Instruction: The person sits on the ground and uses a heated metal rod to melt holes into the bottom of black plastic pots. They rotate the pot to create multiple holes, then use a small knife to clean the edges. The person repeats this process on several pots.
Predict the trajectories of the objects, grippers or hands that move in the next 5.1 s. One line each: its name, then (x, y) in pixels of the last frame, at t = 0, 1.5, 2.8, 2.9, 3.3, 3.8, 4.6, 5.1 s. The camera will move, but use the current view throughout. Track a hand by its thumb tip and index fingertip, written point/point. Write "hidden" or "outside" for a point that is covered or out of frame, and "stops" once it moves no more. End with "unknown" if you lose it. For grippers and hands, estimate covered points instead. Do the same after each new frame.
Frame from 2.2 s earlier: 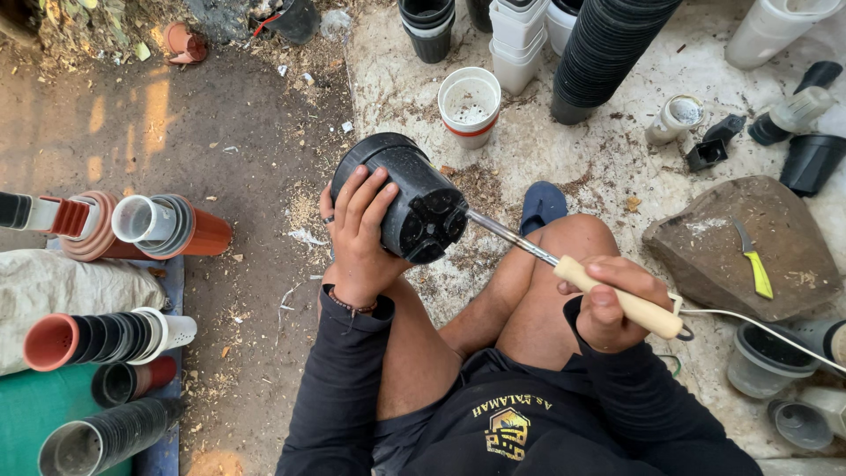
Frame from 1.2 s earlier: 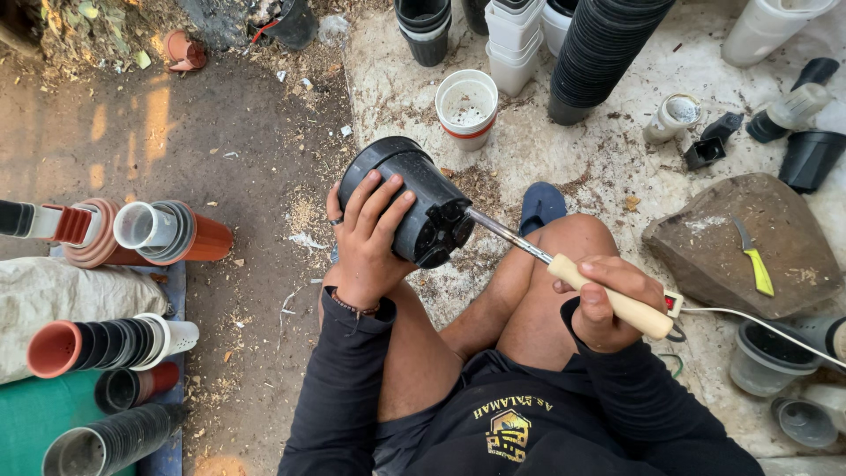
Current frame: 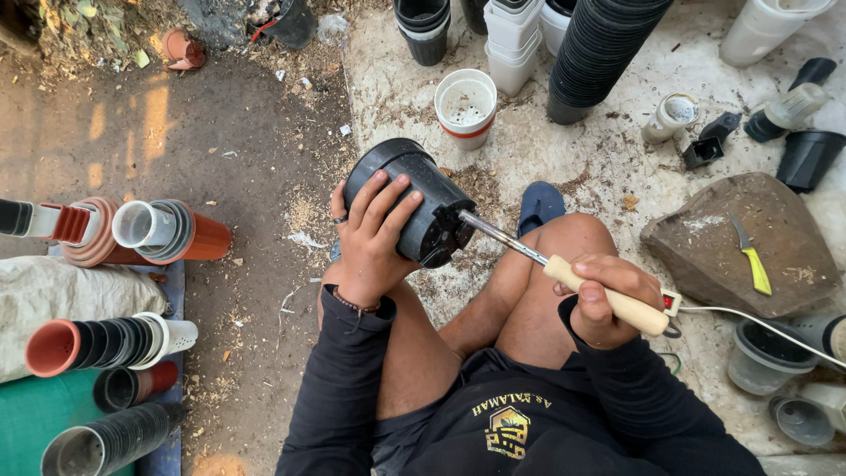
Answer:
soldering iron with wooden handle: (566, 272) (559, 276) (548, 284) stops
right hand: (591, 283)/(586, 266) (584, 286)/(579, 271) (568, 292)/(564, 275) (572, 289)/(568, 274) (575, 294)/(567, 277) (574, 295)/(567, 280) (563, 293)/(559, 278) (572, 298)/(563, 282)

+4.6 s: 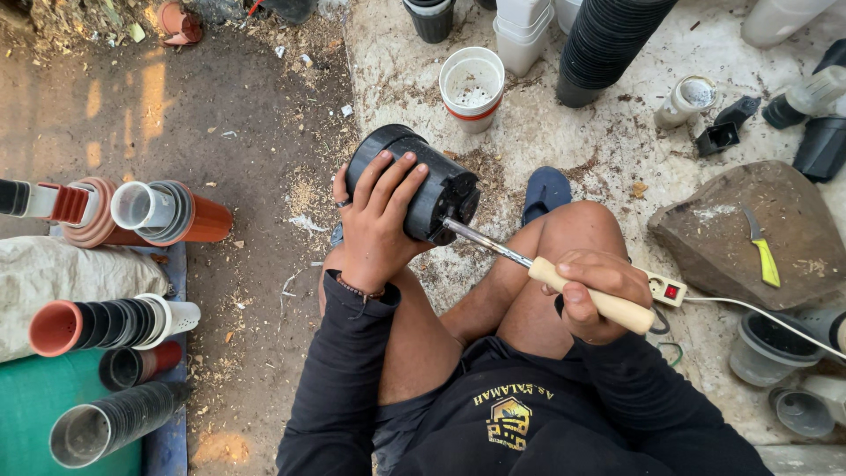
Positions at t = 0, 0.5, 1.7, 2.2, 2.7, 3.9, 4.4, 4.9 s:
soldering iron with wooden handle: (550, 274) (555, 275) (547, 276) (544, 280) (562, 278) (538, 286) (557, 283) (544, 285)
left hand: (443, 230)/(424, 168) (444, 231)/(417, 165) (449, 232)/(426, 169) (448, 233)/(430, 168) (449, 234)/(419, 165) (447, 230)/(415, 163) (440, 227)/(398, 159) (446, 227)/(404, 161)

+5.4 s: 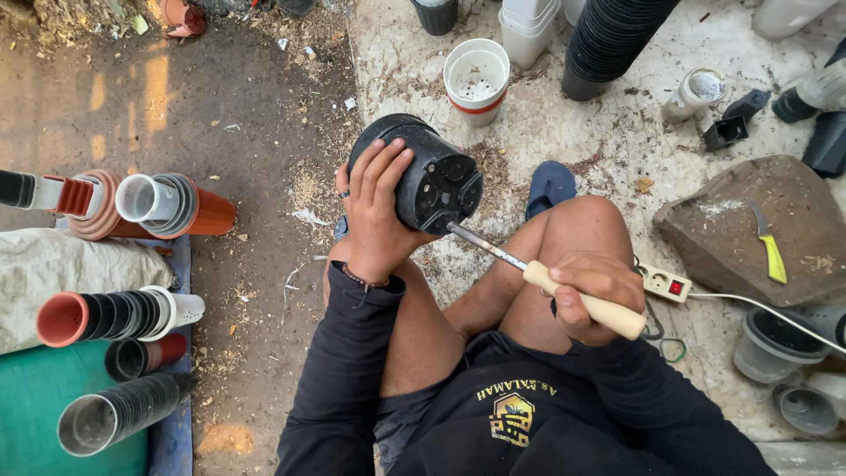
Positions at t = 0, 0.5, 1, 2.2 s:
soldering iron with wooden handle: (547, 278) (565, 273) (557, 269) (571, 268)
right hand: (567, 284)/(564, 270) (586, 278)/(581, 265) (577, 271)/(571, 263) (588, 275)/(587, 260)

